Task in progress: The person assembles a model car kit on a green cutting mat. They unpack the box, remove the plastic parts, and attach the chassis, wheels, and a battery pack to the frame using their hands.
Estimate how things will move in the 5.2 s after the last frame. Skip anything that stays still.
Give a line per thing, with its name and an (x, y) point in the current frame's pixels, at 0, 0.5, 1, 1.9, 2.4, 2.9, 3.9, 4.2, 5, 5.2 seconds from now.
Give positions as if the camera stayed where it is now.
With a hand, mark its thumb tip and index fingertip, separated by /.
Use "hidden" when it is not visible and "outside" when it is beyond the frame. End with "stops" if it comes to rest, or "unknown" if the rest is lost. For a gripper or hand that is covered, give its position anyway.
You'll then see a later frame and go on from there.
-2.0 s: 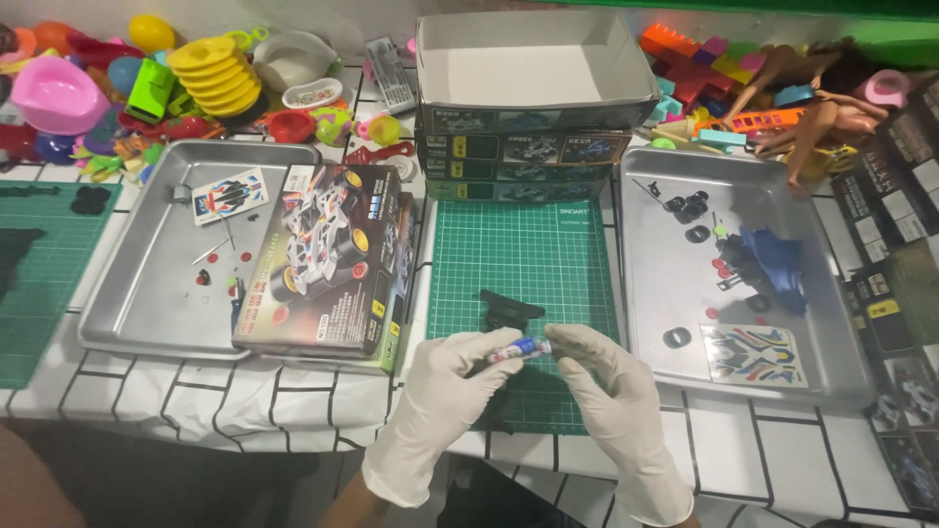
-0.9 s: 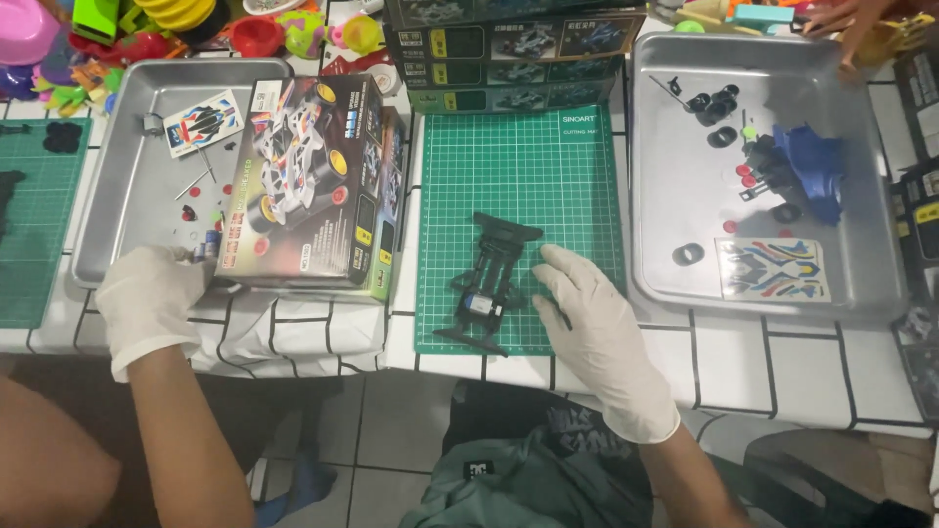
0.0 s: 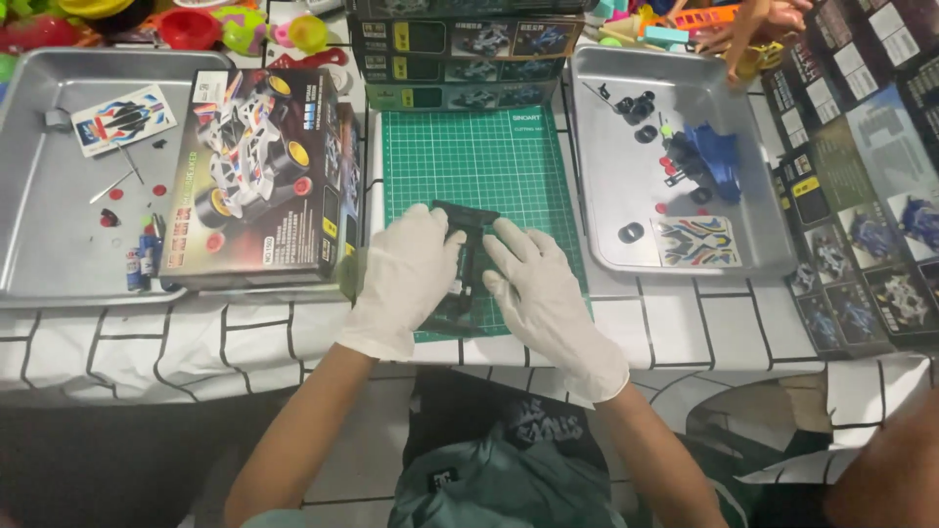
black model car chassis: (462, 267) (473, 270) (480, 267) (460, 284) (458, 283) (458, 287) (442, 275) (443, 270) (452, 279) (462, 284)
blue car body shell: (714, 158) (714, 158) (714, 158) (692, 146) (690, 98) (655, 124) stops
left hand: (462, 237)/(442, 236) (467, 250)/(450, 238) (441, 278)/(430, 272) (432, 275)/(423, 266) (426, 276)/(417, 261) (420, 280)/(408, 268) (444, 282)/(432, 261) (447, 281)/(433, 262) stops
right hand: (485, 271)/(484, 242) (501, 256)/(504, 237) (494, 274)/(482, 255) (708, 162)/(693, 154) (712, 122)/(699, 114) (749, 199)/(715, 162) (481, 259)/(472, 238) (470, 257)/(463, 244) (498, 261)/(470, 251) (497, 273)/(513, 226)

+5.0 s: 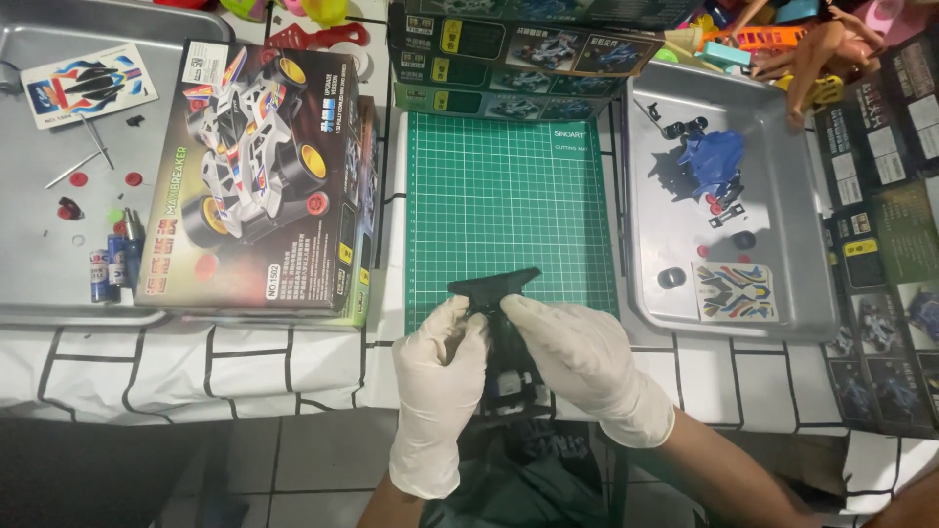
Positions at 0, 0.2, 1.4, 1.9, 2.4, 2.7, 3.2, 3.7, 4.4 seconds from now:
black model car chassis: (503, 345) (506, 345) (479, 336) (487, 336) (494, 339) (494, 339) (500, 343) (496, 352) (501, 352)
small black plastic cover: (726, 197) (726, 197) (726, 197) (738, 199) (591, 320) (536, 323) (516, 310) (502, 305) (511, 316)
left hand: (481, 325)/(468, 300) (484, 325)/(470, 300) (458, 313)/(435, 292) (467, 311)/(447, 286) (473, 311)/(457, 289) (475, 310)/(460, 291) (474, 316)/(470, 296) (465, 318)/(479, 301) (484, 317)/(475, 299)
right hand: (542, 309)/(520, 307) (543, 326)/(563, 272) (596, 323)/(579, 259) (747, 212)/(747, 199) (584, 336)/(578, 295) (547, 341)/(555, 327) (532, 331)/(524, 322) (516, 334)/(505, 321) (519, 332)/(532, 318)

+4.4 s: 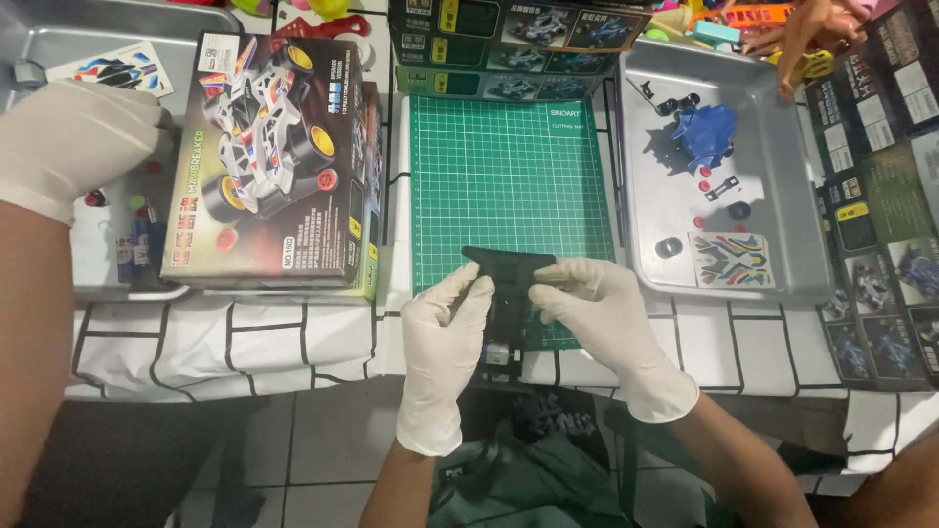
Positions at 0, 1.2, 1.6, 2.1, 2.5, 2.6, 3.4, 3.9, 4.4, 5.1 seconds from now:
left hand: (488, 281)/(478, 267) (492, 293)/(487, 269) (491, 293)/(488, 269) (490, 303)/(489, 282) (494, 290)/(484, 278) (489, 286)/(482, 279) (498, 304)/(481, 272) (501, 307)/(489, 277) (492, 288)/(487, 281) (485, 289)/(473, 279)
right hand: (521, 294)/(533, 282) (526, 291)/(520, 262) (525, 289)/(519, 265) (524, 297)/(524, 268) (532, 299)/(521, 275) (529, 300)/(518, 275) (527, 299)/(527, 273) (525, 299)/(530, 274) (525, 301)/(527, 280) (535, 293)/(536, 275)

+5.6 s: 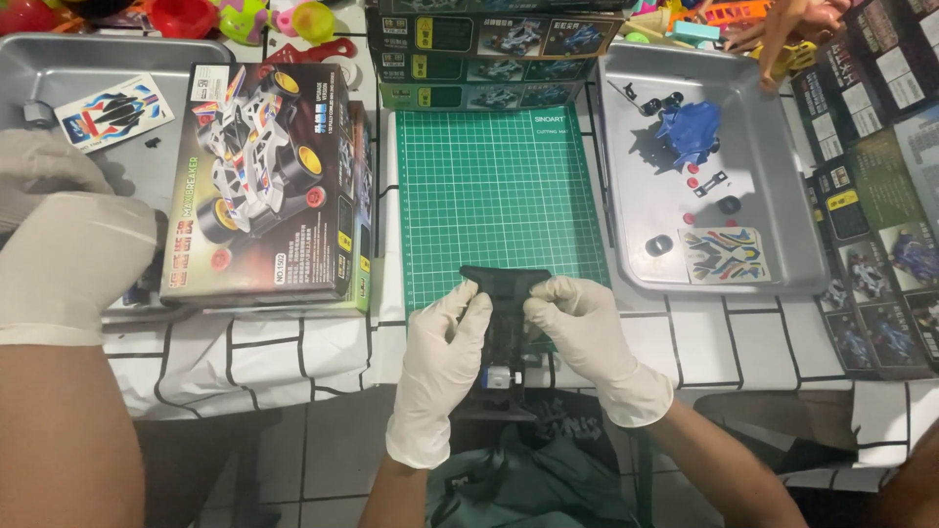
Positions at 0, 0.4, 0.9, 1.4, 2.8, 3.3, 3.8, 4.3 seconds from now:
small black plastic cover: (506, 302) (498, 297) (503, 298) (505, 297) (505, 307) (502, 305) (517, 314) (515, 320)
left hand: (484, 302)/(473, 293) (483, 302)/(471, 292) (486, 305)/(475, 296) (490, 295)/(481, 289) (488, 297)/(483, 298) (480, 302)/(481, 302) (487, 316)/(477, 351) (488, 307)/(506, 315)
right hand: (515, 302)/(522, 304) (509, 308)/(510, 288) (519, 305)/(514, 286) (522, 310)/(518, 286) (513, 312)/(519, 300) (523, 305)/(530, 289) (532, 321)/(543, 292) (534, 317)/(535, 300)

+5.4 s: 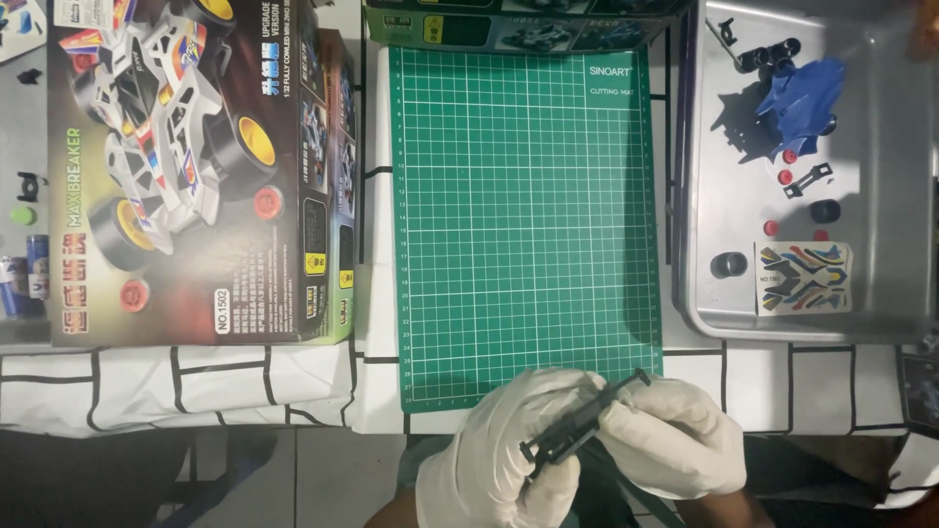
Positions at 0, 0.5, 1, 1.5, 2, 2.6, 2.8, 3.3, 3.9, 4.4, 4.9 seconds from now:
black model car chassis: (580, 428) (594, 455) (557, 412) (512, 372) (477, 382) (467, 391) (467, 381) (487, 377) (497, 352) (508, 382) (514, 366)
small black plastic cover: hidden hidden hidden (603, 301) (597, 320) (589, 316) (587, 313) (588, 330) (578, 326) (523, 351) (521, 332)
left hand: (563, 458)/(594, 384) (588, 469)/(612, 403) (580, 436)/(573, 408) (455, 331)/(537, 302) (420, 327)/(498, 316) (413, 334)/(492, 335) (434, 332)/(492, 328) (440, 328)/(493, 320) (447, 334)/(457, 293) (471, 357)/(476, 312) (486, 355)/(482, 312)
right hand: (649, 401)/(638, 399) (624, 445)/(644, 437) (620, 386)/(622, 382) (604, 327)/(626, 308) (637, 336)/(607, 294) (609, 315)/(583, 292) (610, 315)/(586, 294) (591, 338)/(589, 324) (608, 352)/(578, 339) (535, 357)/(516, 358) (568, 367)/(576, 352)

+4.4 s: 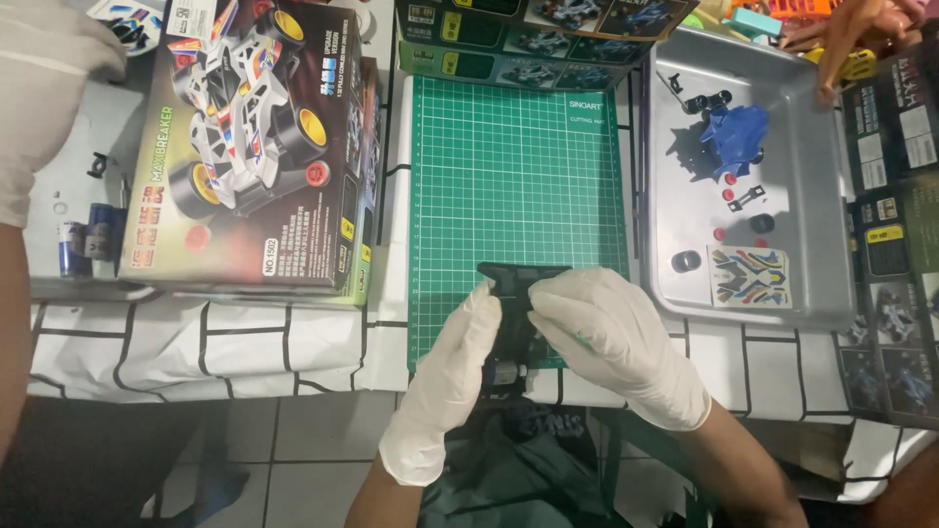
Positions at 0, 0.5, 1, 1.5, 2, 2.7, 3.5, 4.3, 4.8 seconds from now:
black model car chassis: (514, 334) (516, 330) (546, 354) (611, 415) (612, 456) (517, 290) (516, 302) stops
small black plastic cover: (528, 302) (524, 301) (546, 338) hidden hidden (524, 243) (517, 255) stops
black slotted plastic clip: (745, 198) (745, 198) (745, 198) (745, 198) (745, 198) (745, 198) hidden (570, 255) (531, 285)
left hand: (482, 314)/(484, 285) (495, 314)/(488, 289) (524, 354)/(535, 305) (593, 433)/(591, 398) (600, 445)/(577, 438) (517, 257)/(484, 229) (533, 378)/(476, 279) (531, 378)/(482, 283) (541, 386)/(467, 289)
right hand: (538, 309)/(523, 306) (565, 318)/(573, 299) (566, 339)/(577, 325) (622, 398)/(620, 389) (642, 450)/(649, 442) (748, 296)/(766, 273) (792, 211)/(770, 200) (566, 280)/(554, 259) (543, 280)/(515, 272)

